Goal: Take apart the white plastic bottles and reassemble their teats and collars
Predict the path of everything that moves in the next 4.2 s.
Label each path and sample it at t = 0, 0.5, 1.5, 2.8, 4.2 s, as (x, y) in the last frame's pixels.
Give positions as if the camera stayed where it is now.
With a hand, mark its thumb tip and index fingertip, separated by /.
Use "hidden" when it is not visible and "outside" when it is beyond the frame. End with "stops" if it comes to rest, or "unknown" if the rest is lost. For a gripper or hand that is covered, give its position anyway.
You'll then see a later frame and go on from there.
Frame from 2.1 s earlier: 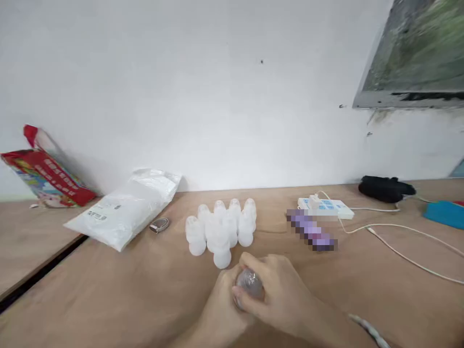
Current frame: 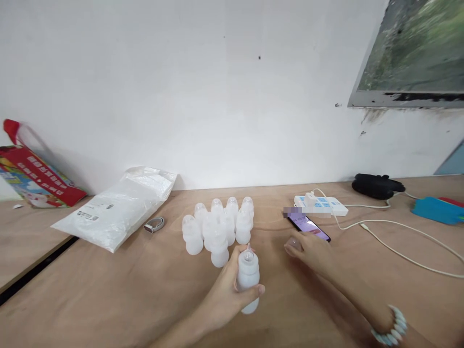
white plastic bottle: (249, 288) (250, 288) (249, 281) (250, 247) (250, 247)
translucent screw collar: (249, 263) (255, 263) (254, 257) (272, 233) (261, 277)
clear silicone teat: (249, 254) (259, 256) (258, 248) (278, 228) (262, 283)
left hand: (263, 288)/(255, 256) (270, 296)/(253, 258) (266, 292)/(257, 276) (250, 302)/(238, 258) (260, 285)/(261, 270)
right hand: (289, 244)/(293, 247) (248, 285)/(251, 266) (254, 284)/(251, 234) (277, 233)/(278, 209) (261, 284)/(261, 273)

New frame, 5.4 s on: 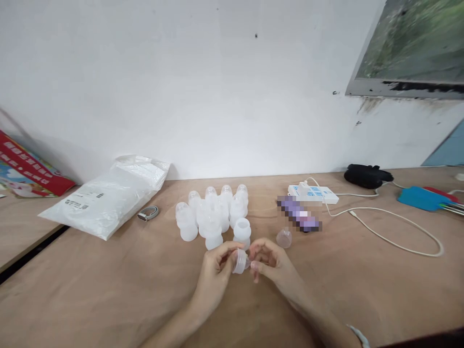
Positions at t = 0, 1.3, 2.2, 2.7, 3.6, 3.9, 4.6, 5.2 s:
translucent screw collar: (240, 261) (249, 264) (249, 248) (250, 253) (247, 270) (252, 264) (279, 239) (267, 252)
clear silicone teat: (246, 262) (247, 269) (254, 252) (254, 257) (251, 275) (246, 270) (234, 260) (248, 270)
left hand: (241, 250)/(245, 251) (245, 263)/(251, 277) (245, 248)/(246, 257) (246, 251)/(248, 263) (249, 272)/(252, 282) (245, 267)/(249, 277) (226, 254)/(224, 271) (243, 264)/(247, 270)
right hand: (249, 264)/(252, 253) (245, 268)/(240, 268) (249, 248)/(243, 251) (247, 258)/(248, 260) (245, 280)/(245, 278) (239, 280)/(245, 274) (275, 247)/(274, 232) (267, 266)/(261, 247)

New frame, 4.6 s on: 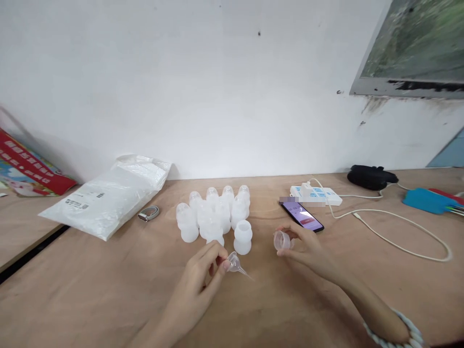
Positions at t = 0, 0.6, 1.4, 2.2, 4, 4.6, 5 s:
white plastic bottle: (243, 238) (243, 238) (243, 238) (259, 218) (258, 212) stops
white plastic bottle: (214, 235) (214, 235) (214, 235) (214, 242) (202, 261) (230, 262) (226, 310)
clear dome bottle cap: (213, 222) (213, 222) (213, 222) (212, 227) (298, 250) stops
translucent screw collar: (281, 242) (269, 254) stops
translucent screw collar: (213, 230) (213, 230) (213, 230) (213, 233) (211, 249) (241, 249) (244, 269)
clear silicone teat: (236, 263) (249, 273) (250, 266) stops
clear silicone teat: hidden hidden hidden hidden (216, 242) (245, 242) (249, 263)
left hand: (227, 257)/(225, 274) (244, 267)/(248, 272) (227, 288)/(255, 274) (216, 246)/(207, 226) (218, 267)/(216, 241) (240, 275)/(245, 258) (250, 335)/(249, 311)
right hand: (277, 250)/(276, 234) (269, 268)/(262, 249) (283, 239)/(276, 222) (259, 221)/(261, 217) (306, 257)/(291, 246) (230, 266)/(235, 248) (232, 292)/(237, 275)

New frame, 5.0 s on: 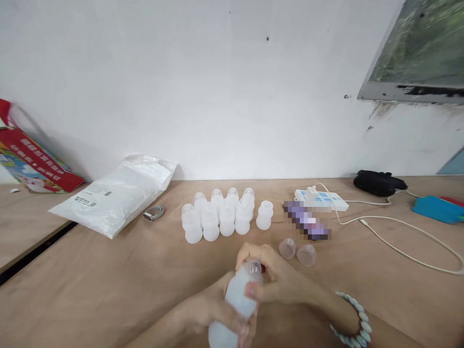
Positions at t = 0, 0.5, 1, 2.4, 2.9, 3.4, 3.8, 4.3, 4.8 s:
white plastic bottle: (232, 314) (236, 292) (231, 285) (267, 228) (267, 220) stops
clear dome bottle cap: (287, 248) (287, 248) (287, 248) (287, 248) (287, 248) (287, 248) (274, 247) stops
clear dome bottle cap: (307, 254) (307, 254) (307, 254) (307, 254) (307, 254) (304, 258) (288, 260) (289, 253) (289, 245)
translucent screw collar: (272, 259) (272, 259) (272, 259) (272, 259) (272, 259) (272, 259) (261, 260) (249, 251) (249, 251)
translucent screw collar: (250, 274) (251, 261) (254, 253) (288, 214) (285, 207) (303, 234) (287, 234) (268, 241) (259, 268)
clear silicone teat: (255, 267) (256, 251) (262, 246) (295, 213) (288, 207) (307, 234) (293, 233) (274, 238) (262, 263)
left hand: (257, 342)/(255, 317) (251, 312)/(246, 293) (251, 310)/(245, 288) (270, 240)/(269, 226) (269, 235)/(262, 213) (269, 278)/(278, 265) (259, 268)/(260, 264) (245, 266)/(242, 252) (202, 264)/(209, 265)
right hand: (239, 296)/(243, 279) (248, 278)/(248, 213) (248, 273)/(244, 249) (285, 220)/(282, 212) (287, 207)/(281, 209) (305, 231)/(293, 231) (287, 229)/(272, 235) (268, 242)/(263, 237) (257, 279)/(253, 269)

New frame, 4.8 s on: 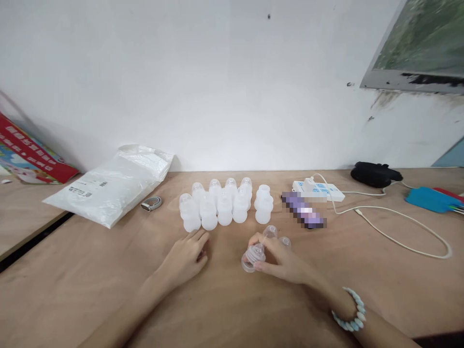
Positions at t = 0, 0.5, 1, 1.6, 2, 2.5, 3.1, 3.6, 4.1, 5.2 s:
translucent screw collar: (255, 254) (268, 242) (252, 240) (249, 241) (253, 249) (250, 241) (249, 245) (261, 245) (254, 247) (254, 245)
clear silicone teat: (258, 249) (269, 239) (259, 238) (255, 241) (260, 249) (257, 239) (257, 244) (250, 245) (206, 222) hidden
left hand: (199, 251)/(207, 252) (234, 272)/(244, 264) (250, 237)/(253, 249) (253, 247)/(253, 247) (256, 246)/(260, 253) (247, 235)/(256, 242) (254, 245)/(255, 252) (247, 248)/(243, 255) (202, 222)/(200, 232) unknown
right hand: (253, 264)/(250, 255) (266, 248)/(266, 240) (247, 251)/(247, 234) (254, 248)/(252, 239) (251, 250)/(257, 249) (254, 245)/(249, 234) (256, 245)/(257, 245) (256, 255)/(258, 244) (250, 260)/(248, 240) (258, 250)/(247, 238)

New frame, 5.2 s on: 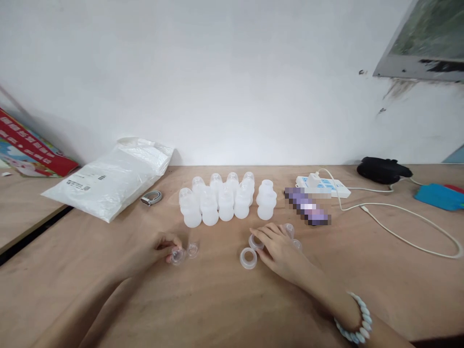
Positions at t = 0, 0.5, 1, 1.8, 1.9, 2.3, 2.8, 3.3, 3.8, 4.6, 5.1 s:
white plastic bottle: (242, 206) (242, 206) (242, 208) (228, 275) (201, 287) (215, 272) (248, 266) (232, 285) (226, 264) (233, 232) (253, 206)
clear dome bottle cap: (243, 190) (243, 190) (243, 191) (319, 198) (350, 194) (302, 241) (307, 241) stops
translucent screw collar: (243, 197) (243, 197) (243, 198) (237, 262) (212, 263) (219, 246) (257, 251) (244, 248) (234, 236) (282, 215) (295, 200)
clear silicone teat: hidden hidden hidden (245, 254) (218, 253) (221, 237) (261, 244) (250, 234) (240, 225) (289, 211) (300, 198)
right hand: (260, 246)/(249, 234) (276, 207)/(273, 202) (243, 197)/(244, 188) (313, 202)/(316, 212) (334, 187)/(335, 198) (306, 243)/(295, 229) (240, 267)/(247, 253) (260, 236)/(250, 199) (263, 224)/(265, 191) (274, 222)/(269, 206) (286, 207)/(282, 193)

